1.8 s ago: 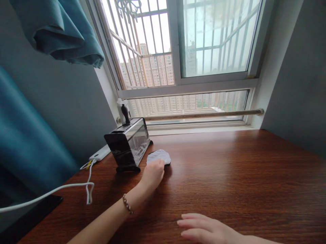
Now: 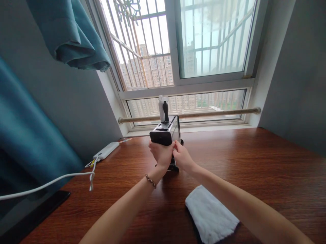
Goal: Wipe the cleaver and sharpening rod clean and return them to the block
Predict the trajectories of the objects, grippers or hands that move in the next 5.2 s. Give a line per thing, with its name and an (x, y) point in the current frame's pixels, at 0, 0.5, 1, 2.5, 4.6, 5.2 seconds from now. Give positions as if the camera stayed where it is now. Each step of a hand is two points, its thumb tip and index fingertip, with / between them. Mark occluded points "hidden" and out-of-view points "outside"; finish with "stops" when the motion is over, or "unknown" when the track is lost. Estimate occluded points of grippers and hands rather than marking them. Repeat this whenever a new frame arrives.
black knife block: (167, 139) (181, 139) (184, 132) stops
grey and black cloth: (211, 214) (211, 214) (211, 193) (213, 171) hidden (258, 113)
cleaver with white-wrapped handle: (161, 110) (161, 110) (161, 110) (147, 35) (217, 130) (215, 131)
left hand: (173, 142)/(154, 140) (195, 139)/(168, 138) (173, 115)/(169, 112) (121, 10)/(126, 6) (214, 155)/(207, 160) (215, 159)/(206, 159)
right hand: (175, 151)/(171, 147) (198, 182)/(201, 165) (209, 198)/(204, 184) (216, 172)/(213, 175) unknown

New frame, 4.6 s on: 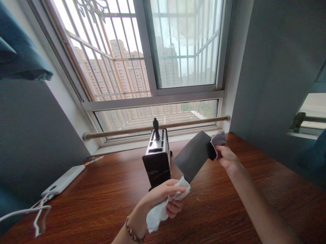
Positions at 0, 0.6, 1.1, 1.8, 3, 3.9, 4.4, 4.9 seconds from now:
grey and black cloth: hidden (224, 139) (191, 163) (190, 168) hidden (196, 160) (223, 165) (211, 170)
cleaver with white-wrapped handle: (184, 173) (183, 174) (182, 189) (182, 186) (196, 183) (180, 172) (185, 172) (184, 170)
left hand: (186, 190)/(180, 195) (186, 197)/(178, 195) (189, 204)/(179, 202) (192, 205)/(180, 204) (188, 206)/(186, 203) (171, 184)/(167, 185) stops

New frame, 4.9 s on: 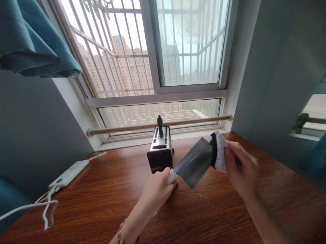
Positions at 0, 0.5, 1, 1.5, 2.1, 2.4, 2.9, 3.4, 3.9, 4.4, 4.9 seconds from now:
grey and black cloth: (214, 167) (199, 172) (199, 170) (204, 155) (217, 159) (208, 166) (213, 158) (195, 171) (184, 185) (191, 167) (189, 177)
cleaver with white-wrapped handle: (187, 167) (190, 167) (193, 171) (191, 177) (188, 162) (185, 159) (181, 152) (183, 153) (181, 149) (169, 157) (183, 163)
left hand: (174, 180)/(170, 181) (174, 183)/(171, 182) (175, 185)/(173, 184) (176, 185)/(172, 184) (174, 177)/(168, 178) (172, 175)/(167, 176) (168, 171)/(163, 174) (170, 172)/(164, 175) (169, 169)/(164, 172) (177, 176)/(167, 180) (188, 198)/(179, 197)

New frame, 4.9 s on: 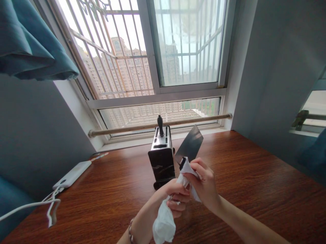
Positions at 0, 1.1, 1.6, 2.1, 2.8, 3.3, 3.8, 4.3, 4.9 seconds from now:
grey and black cloth: (190, 174) (220, 158) (221, 162) (206, 164) (201, 178) (209, 164) (215, 162) (219, 161) (221, 160)
cleaver with white-wrapped handle: (184, 161) (200, 174) (198, 173) (184, 160) (156, 158) (103, 137) (122, 123) (123, 123) (141, 108)
left hand: (189, 194)/(180, 193) (194, 214)/(192, 207) (190, 192)/(203, 200) (174, 194)/(184, 174) (124, 157)/(124, 152) (90, 138)/(80, 137) (117, 124)/(110, 121) (119, 125)/(112, 121) (138, 95)/(136, 94)
right hand: (186, 172)/(187, 173) (217, 139)/(214, 138) (217, 140)/(215, 138) (209, 146)/(210, 145) (195, 157)/(193, 160) (210, 144)/(208, 147) (217, 142)/(215, 143) (224, 139)/(221, 141) (226, 139)/(223, 140)

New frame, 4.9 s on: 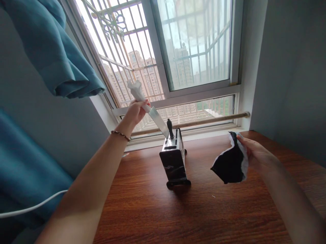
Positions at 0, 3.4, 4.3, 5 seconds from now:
grey and black cloth: (231, 161) (228, 181) (225, 205) (241, 212)
cleaver with white-wrapped handle: (152, 113) (167, 126) stops
black-handled sharpening rod: (170, 129) (149, 83) (224, 208) (246, 217)
left hand: (149, 101)/(147, 101) (132, 67)/(137, 76) (195, 233)/(192, 227) (156, 231)/(156, 233)
right hand: (236, 139)/(233, 141) (227, 177)/(225, 176) (232, 200)/(231, 196) (254, 210)/(251, 203)

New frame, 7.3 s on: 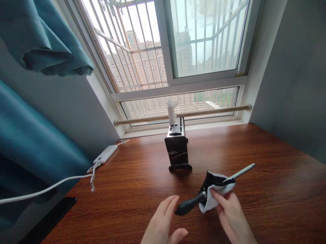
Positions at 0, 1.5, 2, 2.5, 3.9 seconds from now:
grey and black cloth: (215, 190) (198, 180) (204, 178) (204, 182) (206, 185)
black-handled sharpening rod: (211, 190) (202, 181) (195, 175) (191, 173) (202, 176)
left hand: (192, 236)/(186, 199) (200, 189)/(199, 199) (195, 184)/(195, 191) (187, 179)/(193, 185) (195, 190)/(194, 184)
right hand: (211, 188)/(213, 185) (205, 181)/(204, 175) (207, 182)/(203, 174) (209, 178)/(207, 179) (211, 180)/(210, 174)

